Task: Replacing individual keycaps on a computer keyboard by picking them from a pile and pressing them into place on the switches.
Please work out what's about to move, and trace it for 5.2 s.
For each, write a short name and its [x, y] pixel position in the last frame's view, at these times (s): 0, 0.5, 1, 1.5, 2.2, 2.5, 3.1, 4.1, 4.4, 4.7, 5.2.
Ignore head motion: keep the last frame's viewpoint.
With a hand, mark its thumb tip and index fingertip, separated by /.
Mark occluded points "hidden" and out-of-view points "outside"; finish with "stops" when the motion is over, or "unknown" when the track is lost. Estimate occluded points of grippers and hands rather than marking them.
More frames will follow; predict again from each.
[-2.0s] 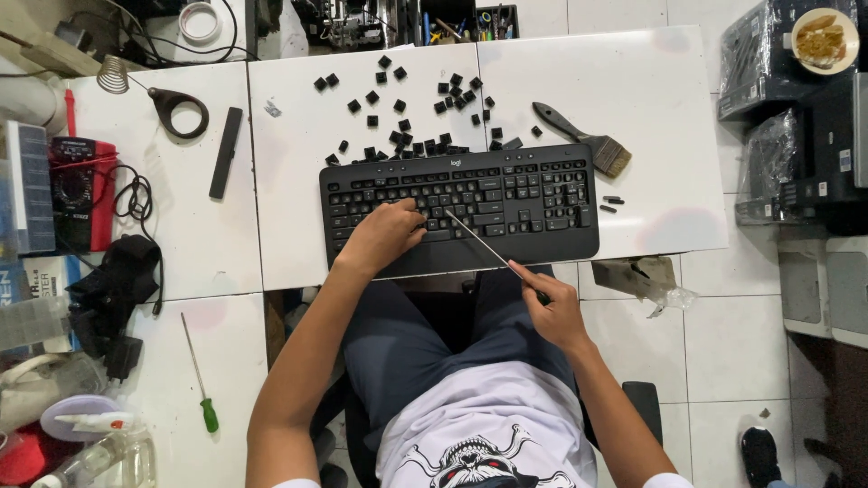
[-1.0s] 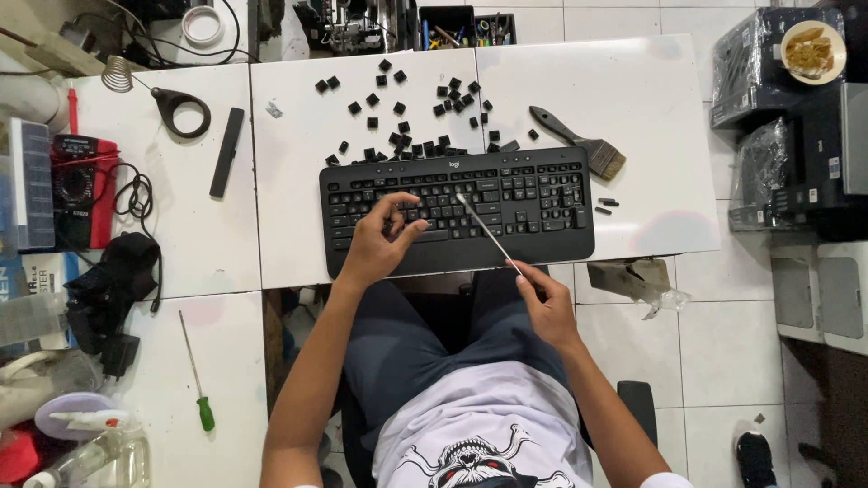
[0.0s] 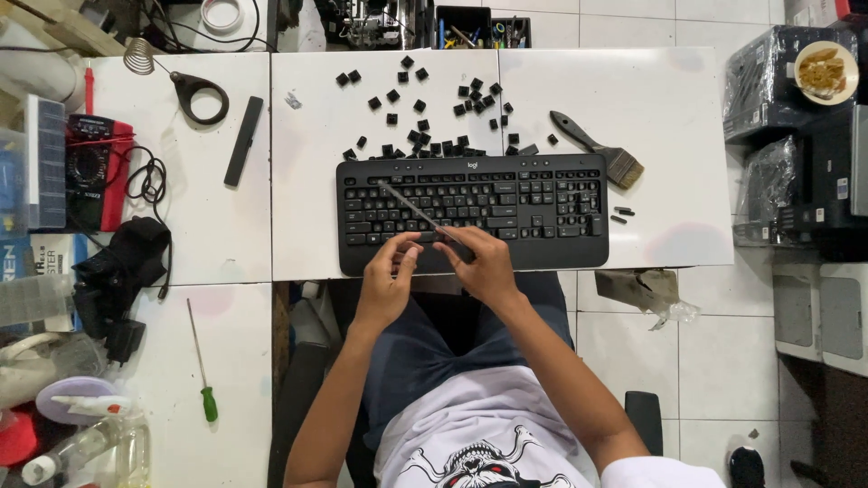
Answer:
long green-handled screwdriver: [427, 220] [393, 221] [392, 213] [386, 212] [393, 204] [391, 206] [392, 228] [659, 185] [654, 190] stops
left hand: [413, 250]/[419, 235] [406, 240]/[405, 229] [407, 241]/[406, 230] [406, 240]/[406, 228] [405, 240]/[403, 227] [405, 240]/[404, 226] [407, 242]/[405, 225] [437, 253]/[422, 219] [441, 256]/[425, 219] [437, 254]/[425, 221] [428, 253]/[420, 224]
right hand: [437, 243]/[436, 227] [427, 234]/[420, 225] [427, 235]/[421, 223] [422, 231]/[423, 228] [428, 232]/[424, 221] [426, 231]/[423, 222] [417, 247]/[422, 224] [659, 204]/[666, 195] [657, 199]/[675, 188] [530, 158]/[531, 142] [361, 149]/[354, 150]

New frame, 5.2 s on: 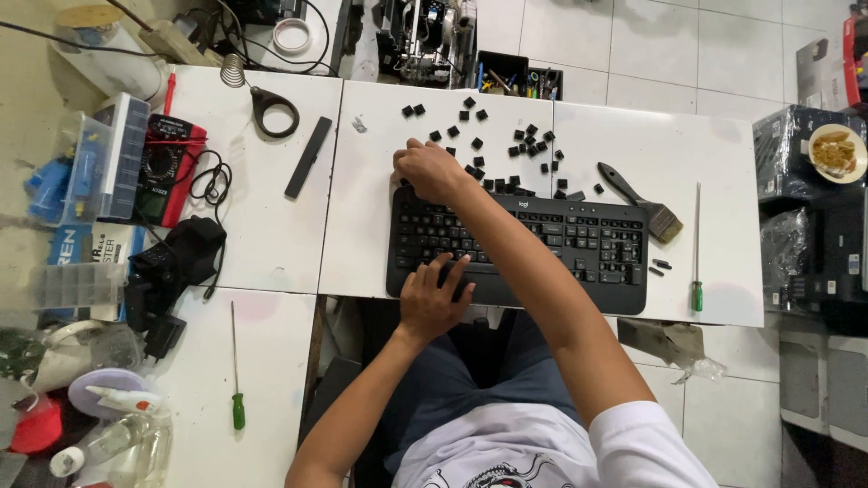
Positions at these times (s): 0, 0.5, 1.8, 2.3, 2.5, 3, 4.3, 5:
black keycap: [404, 174] [428, 182] [447, 218] stops
left hand: [472, 284]/[470, 254] [464, 281]/[459, 254] [434, 265]/[433, 255] [433, 267]/[434, 259] stops
right hand: [411, 177]/[404, 177] [424, 196]/[424, 175] [449, 223]/[447, 212] [445, 224]/[443, 215] [446, 224]/[443, 215] [449, 224]/[444, 215] [447, 225]/[445, 218] [441, 226]/[443, 215]

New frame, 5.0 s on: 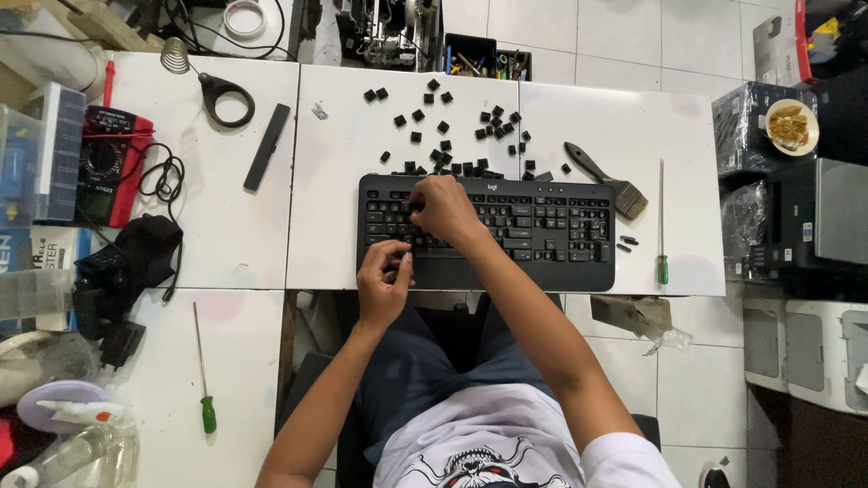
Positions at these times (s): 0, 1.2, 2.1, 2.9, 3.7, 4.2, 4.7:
black keycap: hidden [441, 171] [442, 154] [488, 264] [466, 266] [469, 271] [467, 278]
left hand: [406, 254]/[408, 247] [409, 254]/[411, 249] [408, 253]/[411, 247] [450, 242]/[418, 210] [462, 269]/[457, 261] [458, 276]/[457, 264] [466, 284]/[465, 273]
right hand: [413, 210]/[414, 199] [436, 171]/[436, 168] [423, 157]/[426, 143] [495, 269]/[488, 248] [465, 278]/[470, 259] [470, 284]/[477, 262] [471, 290]/[468, 276]

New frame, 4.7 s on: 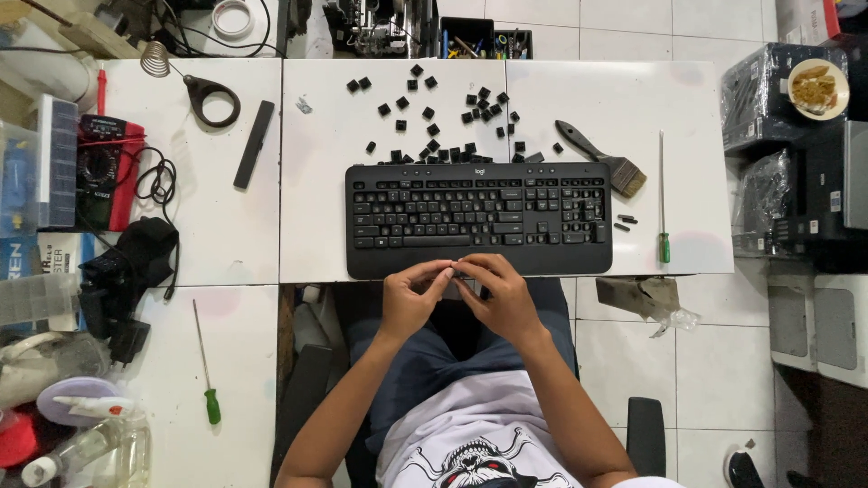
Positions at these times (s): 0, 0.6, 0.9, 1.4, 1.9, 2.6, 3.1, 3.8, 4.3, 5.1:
black keycap: [454, 266] [491, 213] [486, 207] [491, 217] [490, 217] [491, 222] hidden hidden hidden hidden
black keycap: hidden hidden hidden hidden hidden hidden hidden [488, 137] [514, 209] [447, 272]
left hand: [454, 272]/[453, 262] [407, 249]/[412, 245] [409, 249]/[412, 246] [409, 250]/[414, 247] [410, 250]/[415, 249] [411, 251]/[414, 248] [409, 252]/[414, 248] [410, 252]/[414, 249] [412, 252]/[415, 250] [441, 275]/[444, 263]
right hand: [458, 278]/[453, 263] [493, 219]/[486, 206] [488, 215]/[481, 204] [493, 222]/[488, 215] [494, 224]/[490, 222] [493, 225]/[489, 221] [482, 151]/[473, 146] [461, 134]/[460, 116] [524, 214]/[512, 193] [453, 279]/[451, 263]

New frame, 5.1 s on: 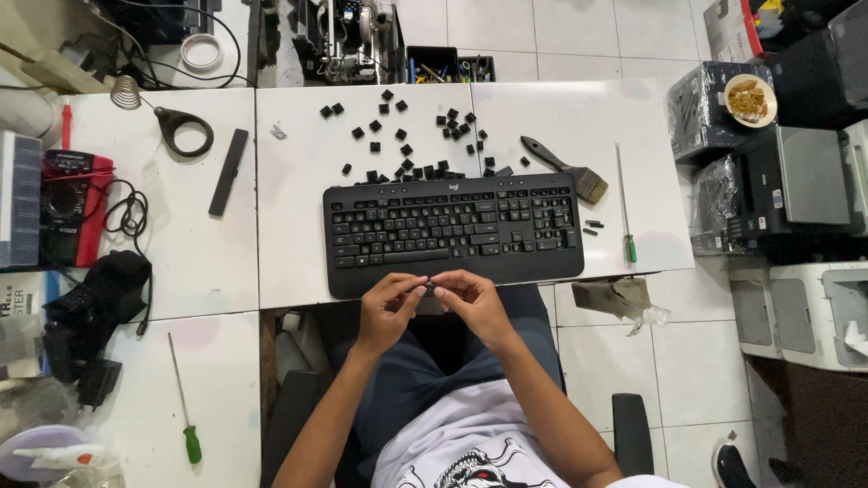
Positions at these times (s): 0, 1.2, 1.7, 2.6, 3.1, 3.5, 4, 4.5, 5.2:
black keycap: [430, 286] [488, 278] [512, 247] stops
left hand: [424, 289]/[426, 277] [485, 285]/[491, 268] [505, 256]/[511, 243] [508, 247]/[504, 252] [502, 255]/[504, 249] stops
right hand: [435, 292]/[433, 277] [491, 287]/[492, 276] [519, 277]/[519, 269] [514, 255]/[514, 247] [511, 256]/[513, 250] [511, 256]/[513, 248] stops

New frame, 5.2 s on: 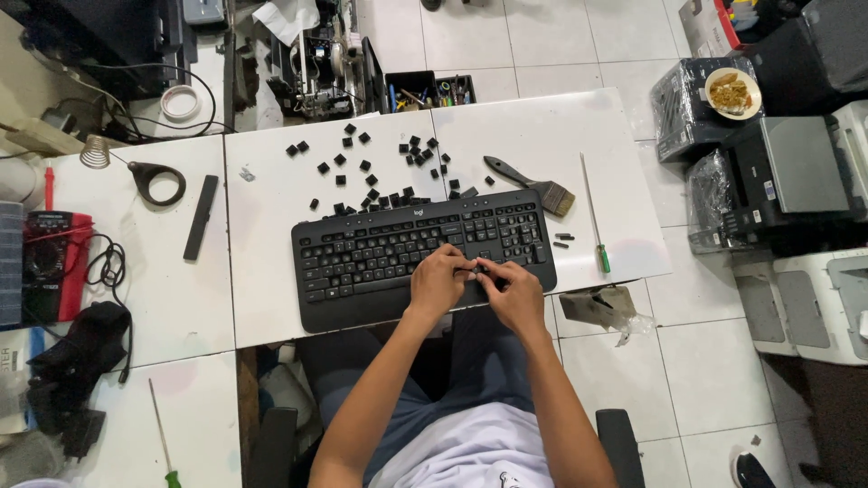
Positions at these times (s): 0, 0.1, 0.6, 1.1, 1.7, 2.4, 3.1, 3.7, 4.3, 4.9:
right hand: [479, 276]/[478, 261] [480, 276]/[478, 262] [482, 273]/[480, 260] [482, 276]/[478, 263] [483, 276]/[481, 269] [483, 270]/[479, 260] [486, 293]/[480, 267] [492, 305]/[484, 261] [494, 311]/[484, 270] [489, 280]/[482, 263]

